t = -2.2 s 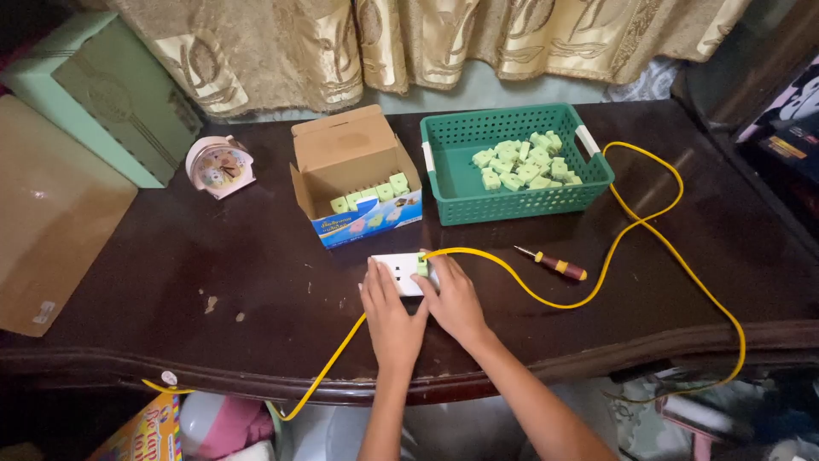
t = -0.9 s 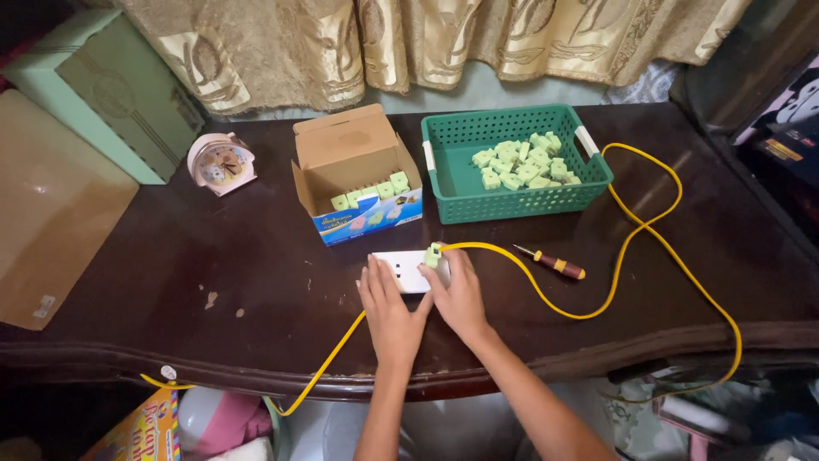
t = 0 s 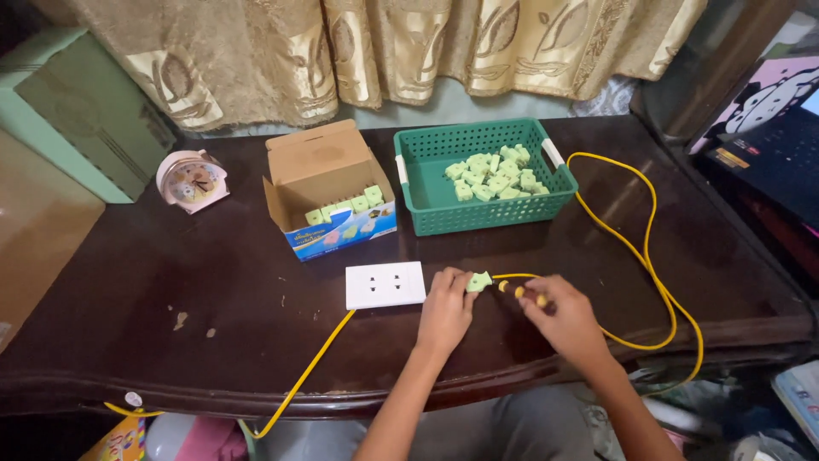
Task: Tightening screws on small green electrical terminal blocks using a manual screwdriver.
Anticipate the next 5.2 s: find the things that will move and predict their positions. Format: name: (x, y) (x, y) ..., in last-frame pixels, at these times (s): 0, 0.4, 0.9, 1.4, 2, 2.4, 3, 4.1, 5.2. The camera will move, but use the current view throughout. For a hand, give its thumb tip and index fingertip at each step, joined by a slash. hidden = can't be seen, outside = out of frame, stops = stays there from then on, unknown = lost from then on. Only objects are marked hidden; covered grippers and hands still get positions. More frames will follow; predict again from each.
maroon and yellow screwdriver: (520, 293) (497, 259) (494, 255) (485, 263) (484, 261) (482, 262) stops
right hand: (522, 305)/(527, 286) (504, 252)/(511, 233) (498, 248)/(502, 229) (494, 256)/(483, 232) (484, 252)/(486, 245) (489, 243)/(471, 227) (481, 246)/(471, 234) (478, 247)/(485, 242) (495, 239)/(476, 233)

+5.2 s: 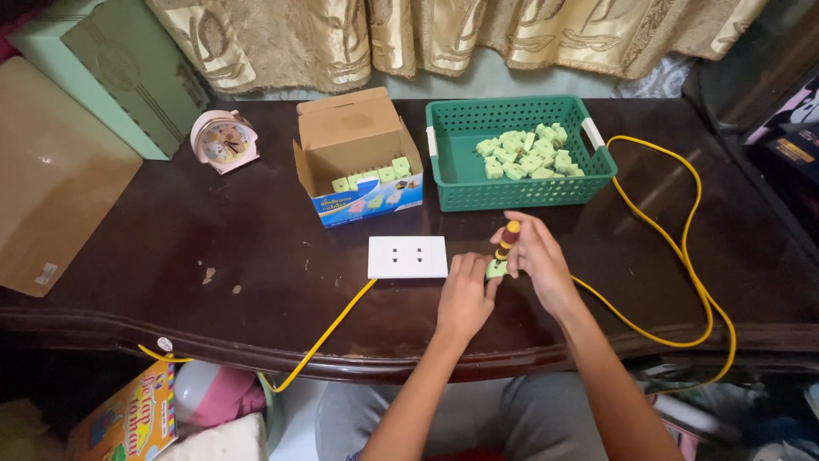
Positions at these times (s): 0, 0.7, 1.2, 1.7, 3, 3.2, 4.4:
maroon and yellow screwdriver: (505, 242) (505, 242) (505, 240) (507, 246) (511, 242) (508, 245) (522, 240)
light green plug casing: (498, 269) (497, 269) (497, 268) (498, 268) (495, 289) (490, 298) (494, 302)
left hand: (498, 280)/(491, 261) (499, 280)/(490, 262) (499, 280)/(490, 262) (498, 281)/(490, 263) (497, 303)/(485, 268) (491, 310)/(481, 272) (515, 312)/(495, 278)
right hand: (527, 221)/(507, 214) (523, 222)/(505, 214) (521, 225)/(504, 220) (508, 230)/(518, 224) (516, 224)/(513, 220) (514, 225)/(511, 223) (537, 226)/(535, 227)

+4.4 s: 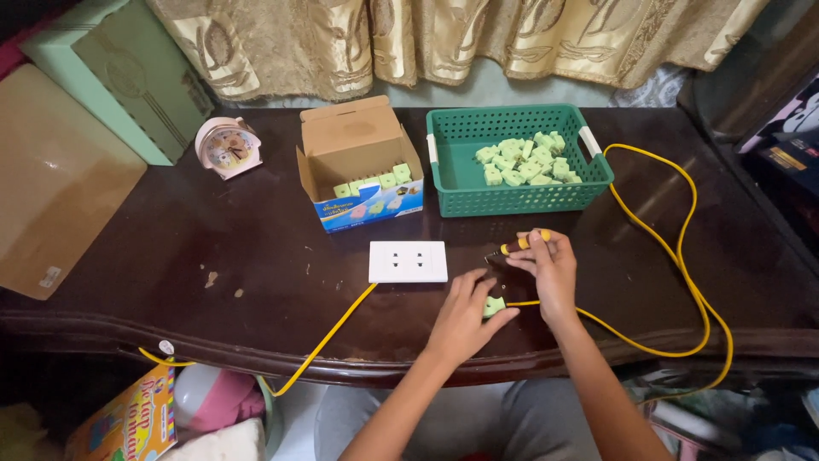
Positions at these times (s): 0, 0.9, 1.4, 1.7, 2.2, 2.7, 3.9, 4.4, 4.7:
maroon and yellow screwdriver: (521, 245) (541, 241) (536, 251) stops
left hand: (514, 315)/(494, 282) (521, 280)/(481, 256) (511, 331)/(492, 297) (490, 325)/(481, 302) (484, 311)/(475, 297) (486, 282)/(485, 286) (489, 294)/(484, 282) (477, 274)/(478, 269) (479, 278)/(479, 275)
right hand: (535, 230)/(533, 232) (555, 242)/(563, 238) (543, 265)/(551, 250) (500, 285)/(500, 281) (498, 299)/(506, 301) (497, 298)/(504, 297) (513, 282)/(515, 288) stops

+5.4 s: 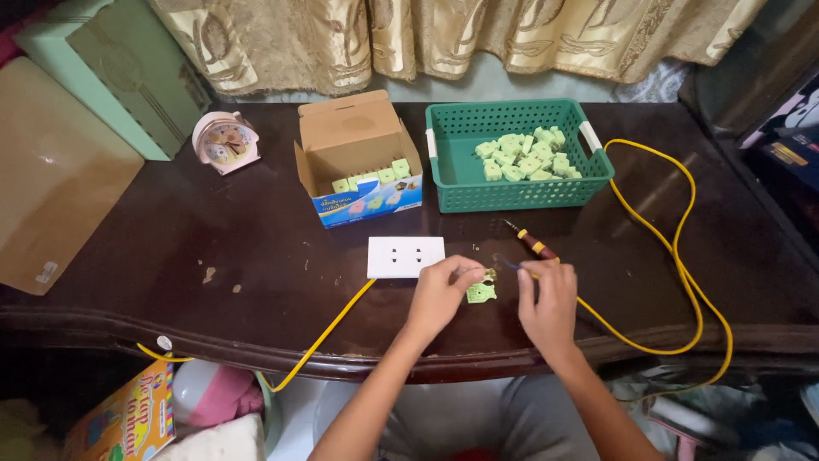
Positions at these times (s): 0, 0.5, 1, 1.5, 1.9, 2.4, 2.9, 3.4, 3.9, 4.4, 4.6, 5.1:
maroon and yellow screwdriver: (534, 243) (534, 243) (533, 237) (498, 272) (485, 280) (485, 279) (485, 286) (479, 286) stops
small metal plug prong: (489, 273) (438, 296) (445, 290) (452, 259) (453, 256) (454, 261) (455, 270) stops
left hand: (483, 274)/(483, 269) (431, 298)/(431, 300) (439, 289)/(440, 292) (444, 270)/(445, 261) (447, 270)/(444, 253) (451, 275)/(448, 261) (450, 284)/(451, 270) (451, 284)/(451, 272) stops
right hand: (522, 272)/(523, 269) (541, 248)/(551, 242) (538, 245)/(537, 232) (485, 279)/(493, 259) (478, 290)/(480, 273) (481, 279)/(473, 262) (478, 293)/(491, 280) (475, 292)/(480, 282) (476, 286)/(474, 280) (478, 297)/(487, 283) stops

